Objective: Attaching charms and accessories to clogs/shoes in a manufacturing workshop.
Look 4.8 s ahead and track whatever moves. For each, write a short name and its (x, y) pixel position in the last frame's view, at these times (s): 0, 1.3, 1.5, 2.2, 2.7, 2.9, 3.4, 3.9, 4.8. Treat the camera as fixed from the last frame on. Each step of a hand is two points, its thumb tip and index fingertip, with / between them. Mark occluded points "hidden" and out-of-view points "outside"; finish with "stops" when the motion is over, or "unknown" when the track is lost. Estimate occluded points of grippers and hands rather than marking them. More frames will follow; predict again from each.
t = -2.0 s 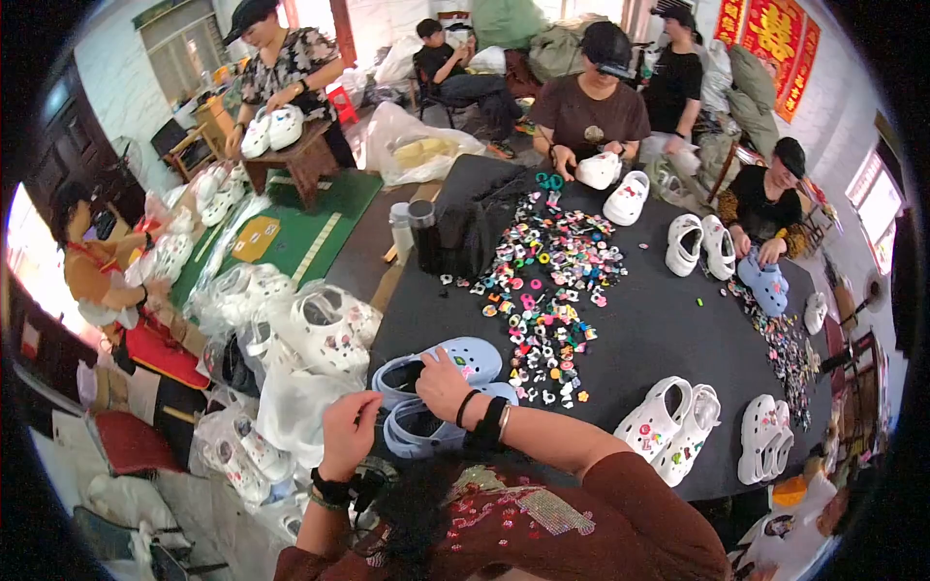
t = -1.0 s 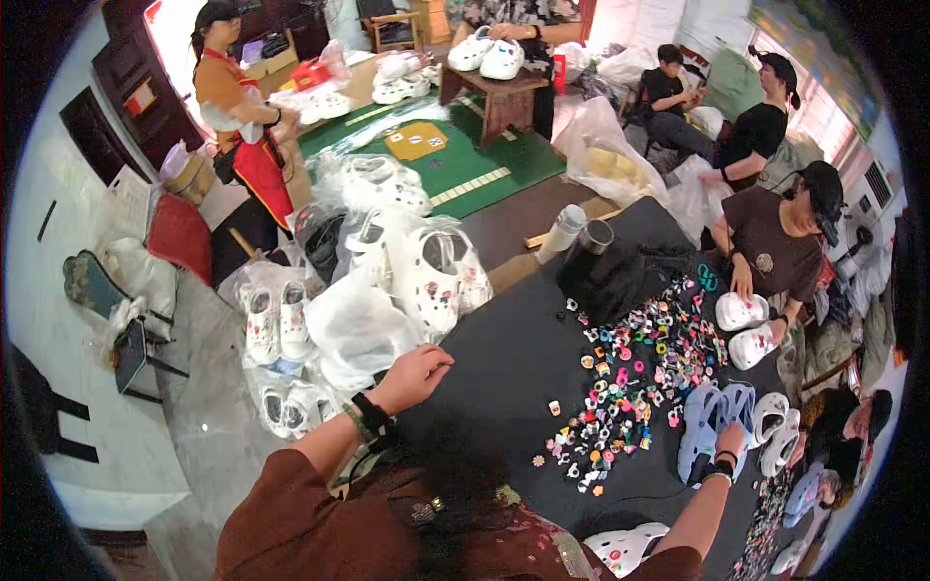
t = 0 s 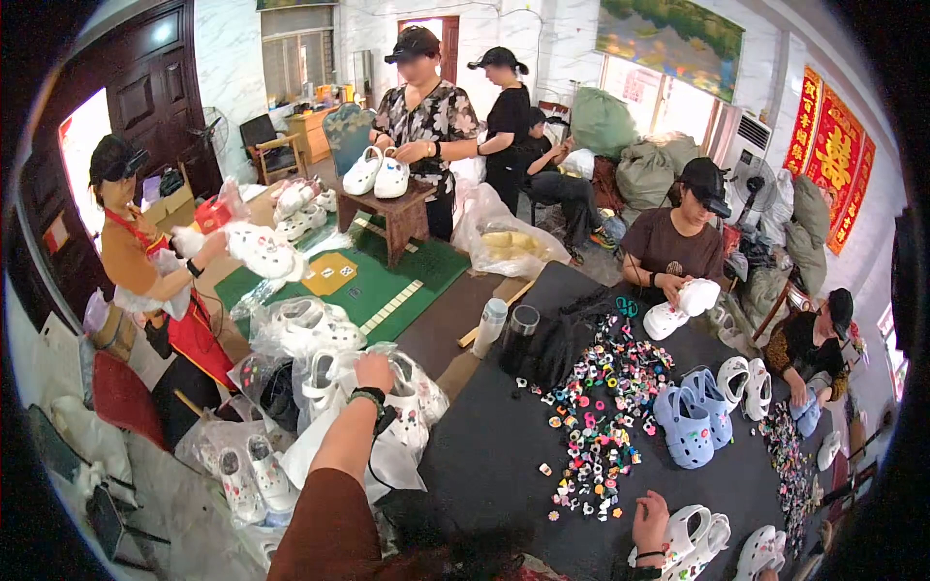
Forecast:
pair of white clogs with charms: (407, 395) (510, 468) (500, 477) (500, 481) (500, 478) (501, 481) (501, 476) (503, 478) (506, 490)
clear plastic bag: (408, 392) (500, 470) (491, 483) (492, 487) (491, 483) (494, 486) (495, 482) (496, 483) (592, 500)
left hand: (392, 371)/(384, 365) (453, 464)/(454, 461) (407, 473)/(407, 469) (431, 485)/(429, 487) (422, 494)/(430, 482) (438, 493)/(445, 475) (462, 489)/(465, 453) (475, 474)/(476, 462) (465, 489)/(474, 481)
right hand: (641, 508)/(642, 504) (566, 490)/(548, 487) (570, 508)/(561, 504) (558, 492)/(557, 484) (563, 496)/(573, 483) (568, 500)/(575, 493) (564, 508)/(565, 512) (566, 512)/(570, 516) (655, 466)/(647, 470)

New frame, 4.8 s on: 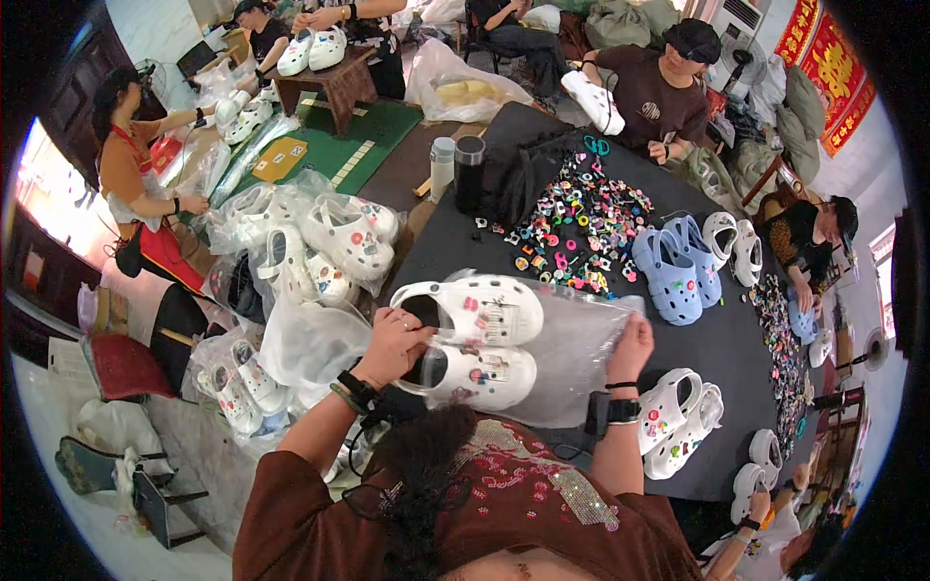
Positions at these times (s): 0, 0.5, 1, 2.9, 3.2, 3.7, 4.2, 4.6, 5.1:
pair of white clogs with charms: (468, 341) (449, 314) (464, 340) stops
clear plastic bag: (570, 353) (667, 338) (682, 319) hidden hidden hidden hidden hidden hidden
left hand: (425, 345)/(432, 335) (421, 333)/(419, 321) (427, 331)/(430, 314) (445, 317)/(439, 320) (380, 306)/(388, 307) (348, 331)/(357, 327) (344, 337)/(344, 332) (346, 336)/(347, 350) (431, 332)/(438, 326)
right hand: (636, 317)/(628, 321) (749, 348)/(752, 336) (738, 319)/(749, 303) (527, 377)/(525, 369) (543, 384)/(540, 376) (546, 387)/(544, 380) (552, 385)/(550, 379) stops

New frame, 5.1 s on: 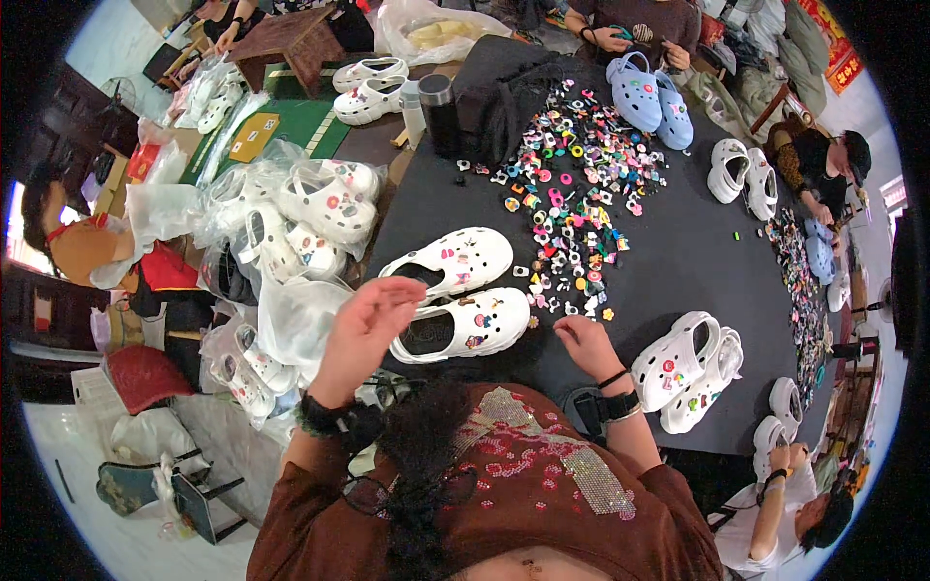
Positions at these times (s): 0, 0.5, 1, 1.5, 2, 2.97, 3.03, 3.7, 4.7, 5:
left hand: (402, 300)/(413, 291) (448, 323)/(448, 297) (422, 273)/(422, 270) (439, 262)/(439, 287) (442, 244)/(448, 260) (459, 267)/(464, 253) (459, 267)/(465, 251) (454, 278)/(463, 261) (357, 277)/(358, 264) (341, 280)/(342, 268)
right hand: (561, 333)/(561, 327) (564, 333)/(564, 329) (518, 277)/(519, 256) (472, 266)/(470, 248) (475, 259)/(473, 241) (474, 261)/(477, 245) (475, 258)/(478, 245) (501, 226)/(501, 228) (494, 304)/(492, 291) (494, 294)/(495, 290)

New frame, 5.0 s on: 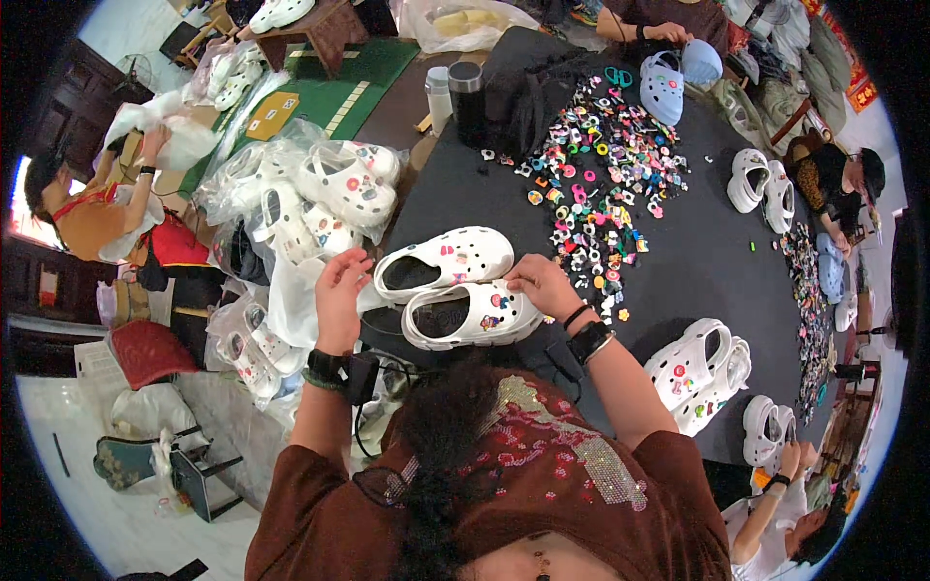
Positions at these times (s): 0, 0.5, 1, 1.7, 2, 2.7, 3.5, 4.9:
pair of white clogs with charms: (459, 288) (461, 290) (453, 293) (447, 294) (454, 290) (616, 226) (693, 228) (696, 232)
left hand: (359, 263)/(360, 251) (379, 275)/(382, 267) (334, 266)/(340, 256) (361, 344)/(360, 344) (406, 365)/(406, 370) (396, 378)/(398, 371) (428, 443)/(429, 441) (396, 394)/(396, 375)
right hand: (513, 286)/(513, 282) (521, 268)/(518, 275) (493, 288)/(487, 260) (464, 293)/(453, 280) (463, 290)/(460, 284) (641, 222)/(642, 211) (677, 196)/(672, 181) (488, 403)/(471, 393)

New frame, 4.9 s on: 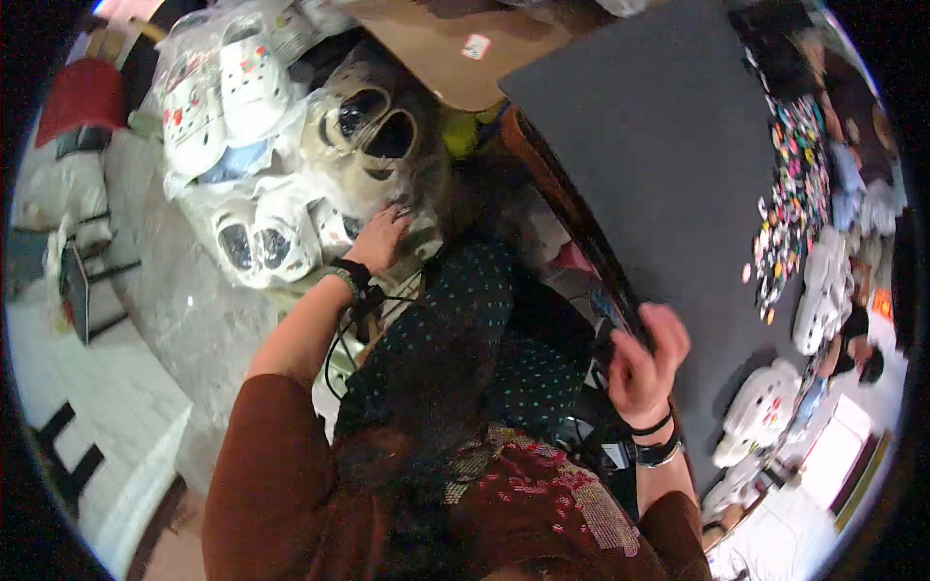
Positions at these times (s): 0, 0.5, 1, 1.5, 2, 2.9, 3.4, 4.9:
white clogs with yellow charm and white wrap: hidden hidden hidden hidden hidden (470, 270) (493, 293) hidden
left hand: (395, 246)/(409, 218) (372, 212)/(389, 198) (632, 143)/(673, 111) (608, 151)/(627, 96) (603, 152)/(619, 98) (609, 104)/(631, 69) (645, 131)/(666, 101) (598, 146)/(613, 91)
right hand: (621, 347)/(622, 326) (545, 342)/(546, 331) (561, 240)/(563, 234) (541, 193)/(544, 188) (540, 147)/(545, 139) (501, 238)/(507, 232) (538, 268)/(553, 267) (563, 128)/(568, 125)

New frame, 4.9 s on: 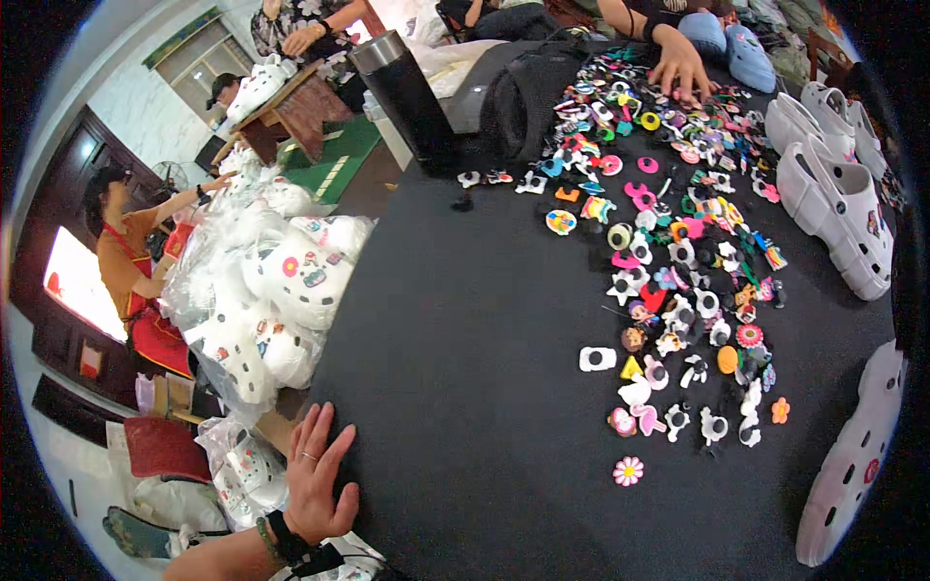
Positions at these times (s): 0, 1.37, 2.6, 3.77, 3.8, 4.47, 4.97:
white clogs with yellow charm and white wrap: hidden outside (640, 550) (704, 464) (710, 468) (629, 503) (640, 461)
left hand: (355, 483)/(348, 430) (377, 434)/(369, 395) (375, 428)/(370, 389) (387, 436)/(381, 396) (392, 434)/(385, 395) (241, 310)/(217, 279) (230, 272)/(205, 262)
right hand: (513, 368)/(519, 358) outside/(563, 577) outside/(737, 515) (717, 547)/(804, 455) (717, 554)/(805, 455) (579, 571)/(703, 483) outside/(717, 488)

